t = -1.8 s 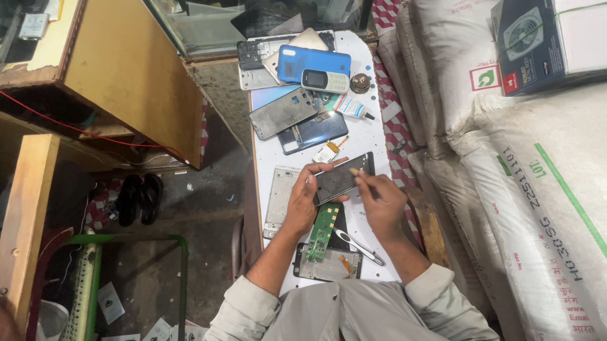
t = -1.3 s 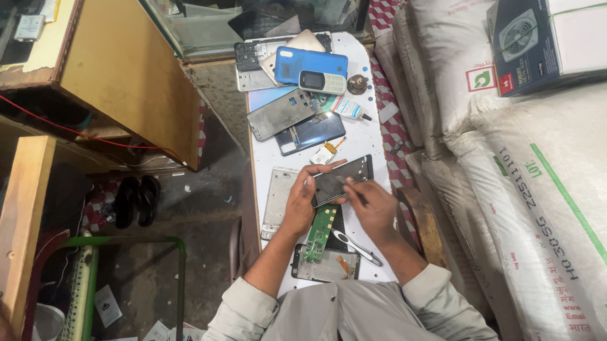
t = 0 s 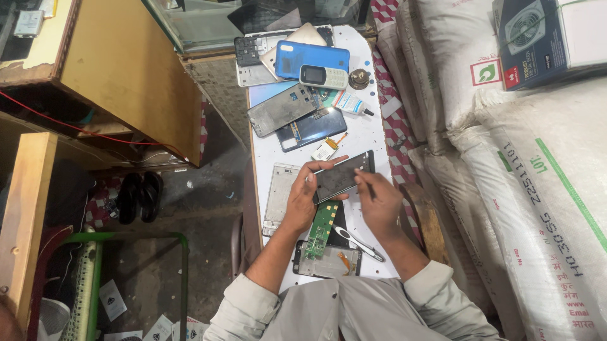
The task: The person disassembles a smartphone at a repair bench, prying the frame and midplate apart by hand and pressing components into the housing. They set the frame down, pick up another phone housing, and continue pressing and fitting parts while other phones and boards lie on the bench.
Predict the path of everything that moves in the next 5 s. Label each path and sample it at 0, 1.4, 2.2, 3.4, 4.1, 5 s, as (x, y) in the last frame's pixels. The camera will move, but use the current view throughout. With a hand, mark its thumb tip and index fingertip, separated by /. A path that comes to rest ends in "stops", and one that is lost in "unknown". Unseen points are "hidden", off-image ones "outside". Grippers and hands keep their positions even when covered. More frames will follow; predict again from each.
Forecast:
small thin metal pry blade: (357, 170) (341, 181) (358, 173) (358, 173) (355, 179) (363, 180)
right hand: (358, 178)/(358, 170) (350, 189)/(346, 177) (359, 185)/(356, 174) (359, 185)/(357, 175) (362, 184)/(361, 178) (367, 184)/(366, 181)

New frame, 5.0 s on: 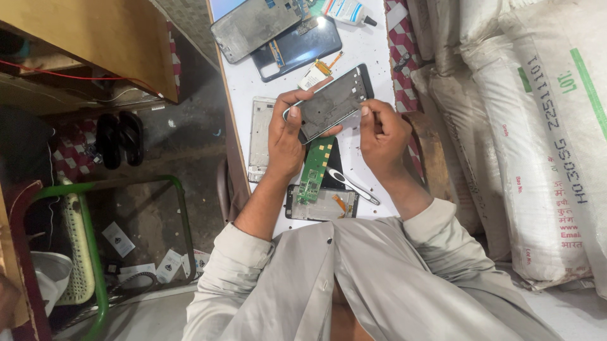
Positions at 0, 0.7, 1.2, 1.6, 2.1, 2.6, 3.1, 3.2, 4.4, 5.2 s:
black smartphone frame with metal midplate: (331, 103) (327, 107) (326, 107) (326, 108) (325, 108) (325, 108) (327, 111) (327, 112) (337, 116) (323, 113)
left hand: (293, 107)/(310, 97) (297, 109)/(311, 96) (304, 112)/(313, 95) (306, 112)/(314, 94) (303, 113)/(313, 94) (306, 113)/(314, 96) (306, 115)/(315, 98) (306, 116)/(316, 99) (326, 135)/(332, 121) (343, 163)/(287, 93)
right hand: (366, 108)/(365, 105) (354, 114)/(353, 108) (354, 112)/(354, 107) (351, 114)/(351, 109) (346, 116)/(347, 110) (347, 116)/(348, 109) (351, 115)/(352, 108) (348, 119)/(349, 112) (391, 104)/(384, 105) (379, 117)/(376, 115)

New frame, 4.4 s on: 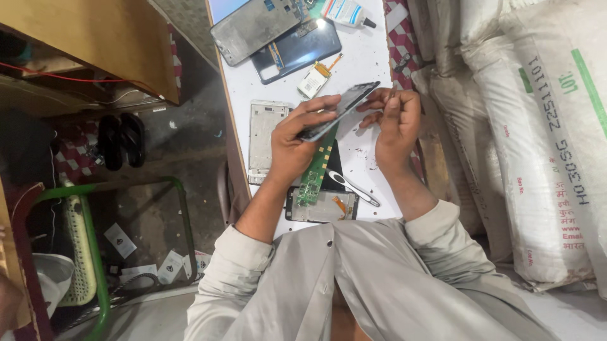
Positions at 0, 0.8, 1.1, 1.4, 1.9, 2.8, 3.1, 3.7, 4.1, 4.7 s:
black smartphone frame with metal midplate: (340, 111) (326, 107) (304, 105) (303, 100) (317, 109) (330, 106) (333, 116) (332, 128) stops
small thin metal pry blade: hidden hidden hidden hidden hidden (351, 120) (366, 108) (354, 107) (349, 110) (344, 115)
left hand: (328, 130)/(335, 116) (346, 158)/(288, 86) (316, 125)/(248, 79) (295, 121)/(269, 82) (307, 120)/(299, 116) (316, 124)/(311, 96) (318, 126)/(310, 96) (323, 127)/(324, 105) (323, 127)/(324, 109) (323, 131)/(325, 113)
right hand: (395, 98)/(388, 100) (383, 111)/(380, 109) (356, 129)/(354, 124) (347, 134)/(344, 129) (354, 133)/(353, 128) (357, 128)/(357, 127) (372, 118)/(373, 110) (360, 116)/(357, 109) (358, 116)/(351, 112) (354, 115)/(347, 113)

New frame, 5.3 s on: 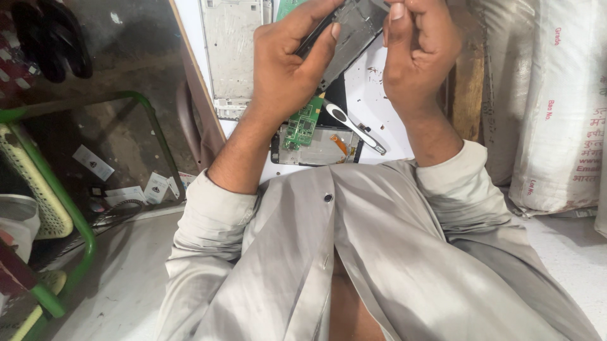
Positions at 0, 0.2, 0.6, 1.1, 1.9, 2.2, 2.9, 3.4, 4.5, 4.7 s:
black smartphone frame with metal midplate: (349, 35) (347, 37) (347, 36) (345, 40) (344, 41) (344, 42) (342, 43) stops
small thin metal pry blade: (381, 6) (378, 8) (374, 8) (372, 13) (365, 14) stops
left hand: (336, 27)/outside (335, 27)/(340, 1) (333, 26)/(340, 1) (332, 31)/(337, 6) (331, 31)/(336, 9) (331, 34)/(337, 8) (328, 34)/(334, 6) (330, 33)/(336, 4) (328, 29)/(333, 6) (324, 31)/(329, 7)
right hand: (398, 8)/(390, 12) (392, 9)/(387, 16) (389, 10)/(384, 11) (386, 14)/(381, 14) (381, 15)/(371, 14) (383, 15)/(371, 12) (379, 17)/(368, 13) (383, 18)/(374, 13) (379, 17)/(369, 16) (384, 16)/(373, 16)

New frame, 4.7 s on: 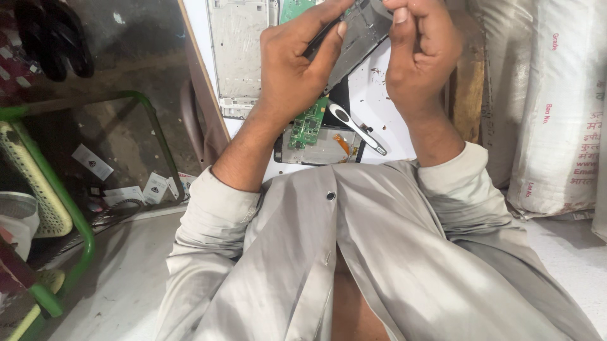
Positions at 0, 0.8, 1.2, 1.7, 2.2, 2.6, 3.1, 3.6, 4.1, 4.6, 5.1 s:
small thin metal pry blade: (381, 9) (387, 5) (368, 4) (365, 7) (363, 9) (363, 7) (364, 15) (360, 16) (359, 13) (368, 4) (361, 6)
right hand: (400, 9)/(388, 9) (400, 18)/(398, 1) (377, 15)/(380, 5) (366, 19)/(367, 18) (363, 21)/(361, 20) (363, 21)/(360, 13) (367, 20)/(371, 21) (362, 22)/(360, 24) (362, 25)/(356, 20) (369, 20)/(364, 10) (364, 16)/(363, 5)

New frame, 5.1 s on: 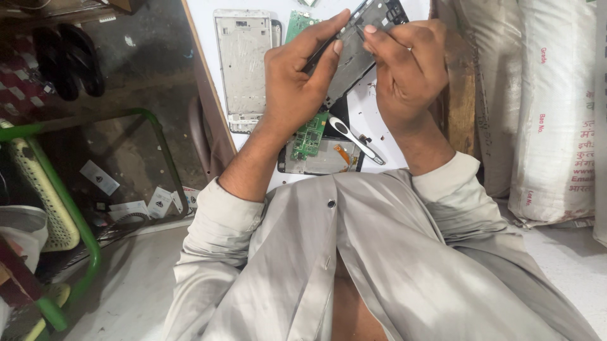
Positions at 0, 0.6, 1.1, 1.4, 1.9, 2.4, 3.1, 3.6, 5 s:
black smartphone frame with metal midplate: (354, 49) (353, 48) (353, 52) (354, 53) (355, 53) (355, 53) (355, 55) (353, 57) (349, 62)
small thin metal pry blade: (362, 29) (362, 30) (362, 32) (379, 26) (378, 29) (372, 31) (373, 34) (367, 40) (368, 42)
left hand: (338, 44)/(341, 13) (337, 45)/(341, 13) (337, 49)/(340, 19) (335, 48)/(340, 18) (337, 53)/(343, 23) (339, 53)/(345, 22) (341, 54)/(347, 25) (340, 56)/(346, 28) (334, 61)/(340, 33)
right hand: (364, 38)/(364, 28) (366, 38)/(367, 32) (363, 39)/(365, 32) (383, 36)/(389, 27) (384, 33)/(383, 29) (379, 33)/(377, 32) (383, 36)/(380, 34) (376, 36)/(374, 37) (377, 39)/(374, 37)

